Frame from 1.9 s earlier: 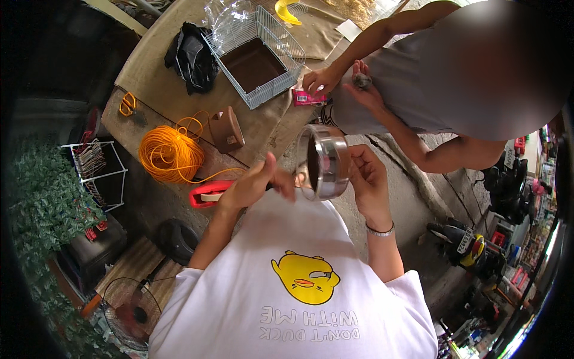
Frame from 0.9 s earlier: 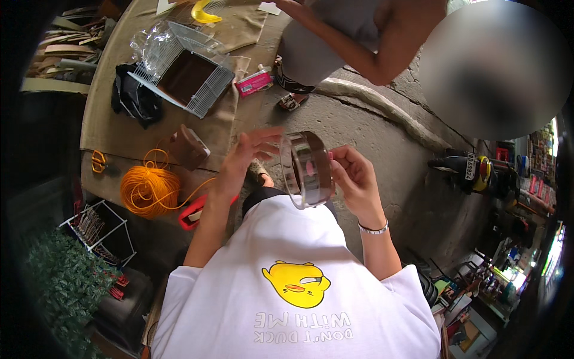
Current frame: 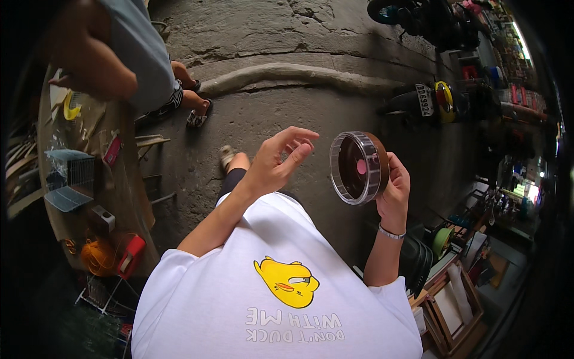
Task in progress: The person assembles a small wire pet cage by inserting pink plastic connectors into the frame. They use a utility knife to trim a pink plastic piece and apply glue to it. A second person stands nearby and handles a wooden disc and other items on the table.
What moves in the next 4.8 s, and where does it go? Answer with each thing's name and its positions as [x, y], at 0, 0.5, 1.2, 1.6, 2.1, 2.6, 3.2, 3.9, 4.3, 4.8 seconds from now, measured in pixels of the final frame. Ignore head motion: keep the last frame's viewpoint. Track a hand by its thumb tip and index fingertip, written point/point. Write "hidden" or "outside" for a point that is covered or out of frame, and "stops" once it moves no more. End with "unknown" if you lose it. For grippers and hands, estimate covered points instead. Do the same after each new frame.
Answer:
brown and clear hamster wheel: [360, 168] [361, 103] [326, 5] outside outside outside outside hidden hidden hidden
pink plastic axle pin: [361, 167] [363, 103] [327, 4] outside hidden hidden hidden hidden hidden hidden
left hand: [309, 145]/[315, 138] [324, 60]/[339, 68] outside outside outside outside outside unknown
right hand: [376, 164]/[373, 156] [380, 94]/[372, 94] outside outside outside outside unknown

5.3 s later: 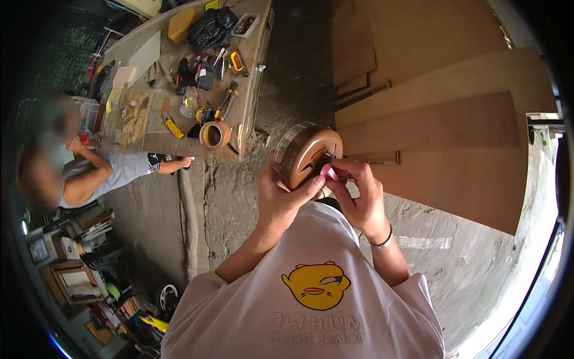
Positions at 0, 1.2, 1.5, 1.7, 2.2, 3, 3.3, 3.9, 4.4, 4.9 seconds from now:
brown and clear hamster wheel: [308, 157] [263, 180] [210, 168] [177, 158] [137, 152] [167, 125] [175, 108] stops
pink plastic grid connector: [329, 172] [288, 184] [232, 168] [193, 157] [174, 126] hidden hidden [162, 117] [170, 124] [165, 147]
left hand: [323, 177]/[303, 153] [277, 194]/[255, 185] [224, 176]/[211, 174] [190, 165]/[183, 167] [140, 152]/[138, 156] [157, 130]/[168, 117] [169, 118]/[173, 117] [158, 123]/[160, 118] [169, 129]/[172, 126] [162, 151]/[168, 150]
right hand: [330, 181]/[335, 162] [273, 187]/[286, 181] [221, 170]/[232, 167] [190, 160]/[192, 156] [173, 129]/[176, 134] [171, 121]/[179, 128] [182, 106]/[187, 116] [162, 117]/[164, 110] [169, 121]/[171, 120] [179, 135]/[182, 126]

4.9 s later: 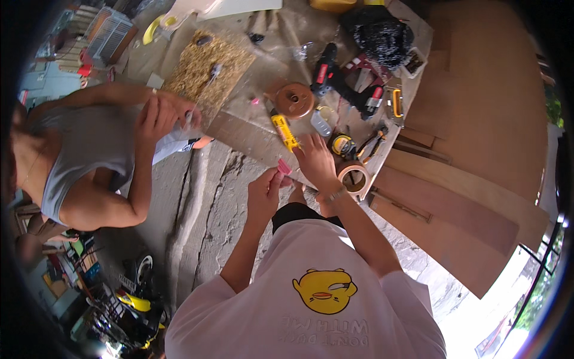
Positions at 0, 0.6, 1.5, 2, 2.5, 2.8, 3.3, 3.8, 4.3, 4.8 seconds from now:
pink plastic grid connector: [283, 167] [290, 172] [311, 173] stops
yellow utility knife: [284, 130] [317, 175] [312, 191] stops
left hand: [282, 173]/[285, 171] [285, 175]/[284, 172] [301, 176]/[306, 173] stops
right hand: [297, 150]/[303, 138] [314, 186]/[318, 174] [307, 203]/[317, 189] stops

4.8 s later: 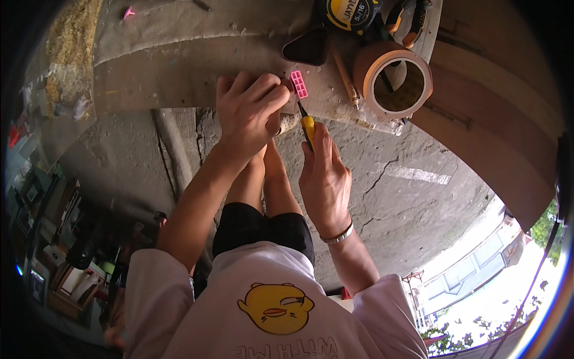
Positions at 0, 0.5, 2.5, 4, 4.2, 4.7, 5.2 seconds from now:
yellow utility knife: [308, 127] [306, 119] [307, 122] [311, 123] [311, 121] [311, 123] [324, 138]
left hand: [276, 100]/[280, 98] [274, 98]/[281, 96] [274, 101]/[280, 96] [275, 97]/[282, 92] [275, 97]/[282, 92] [275, 96]/[282, 91] [283, 89]/[279, 88]
right hand: [306, 145]/[317, 122] [306, 141]/[317, 117] [308, 143]/[316, 119] [312, 143]/[320, 120] [312, 141]/[320, 118] [312, 142]/[322, 119] [316, 153]/[331, 127]

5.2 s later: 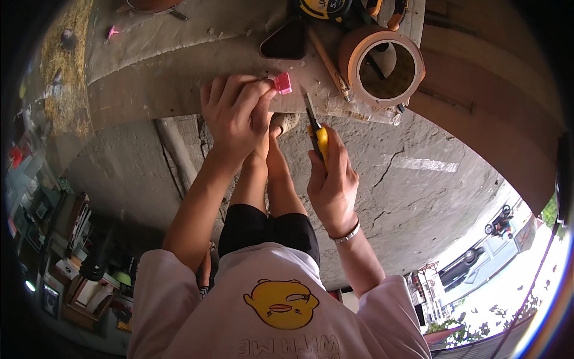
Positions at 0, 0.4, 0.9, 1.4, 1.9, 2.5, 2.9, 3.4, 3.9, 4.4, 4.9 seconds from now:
pink plastic grid connector: [282, 83] [286, 83] [276, 103] [189, 142] [200, 159] [239, 204] [254, 225] [295, 211] [420, 126] [419, 46] [399, 49]
yellow utility knife: [318, 135] [299, 129] [334, 136] [197, 62] [227, 59] stops
left hand: [272, 89]/[268, 88] [274, 90]/[270, 91] [264, 108]/[260, 105] [189, 148]/[180, 153] [192, 169]/[187, 168] [224, 205]/[212, 210] [243, 221]/[230, 223] [291, 218]/[284, 209] [423, 131]/[399, 136] [419, 44]/[414, 41] [399, 43]/[392, 47]
right hand: [311, 150]/[324, 122] [296, 148]/[311, 114] [310, 144]/[326, 117] [214, 84]/[208, 39] [206, 183]/[203, 161] [243, 209]/[239, 201] [262, 222]/[260, 213] [295, 223]/[308, 209] [456, 147]/[454, 148] [455, 18]/[457, 18] outside

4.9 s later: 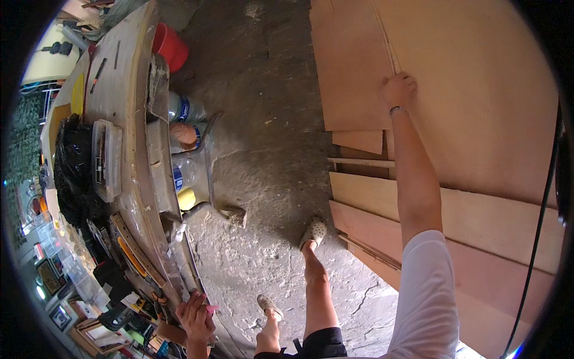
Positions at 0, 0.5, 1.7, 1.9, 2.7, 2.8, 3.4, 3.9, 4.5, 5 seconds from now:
pink plastic grid connector: [211, 310] [215, 310] [160, 358] [171, 349] outside [142, 351] [104, 289] [98, 275] [90, 275] [83, 253]
yellow utility knife: [142, 308] [142, 308] [142, 308] [142, 308] [142, 308] [140, 303] [151, 338] [115, 302] [86, 276] [81, 264]
small rectangular plywood board: [395, 81] [398, 76] [181, 310] [147, 326] [125, 329] [117, 318] [96, 259] [90, 241] stops
left hand: [208, 307]/[207, 308] [209, 309]/[209, 308] outside/[154, 349] [170, 353]/[169, 344] outside [143, 351]/[141, 349] [104, 289]/[105, 287] [97, 277]/[100, 276] [90, 275]/[92, 274] [83, 254]/[82, 253]

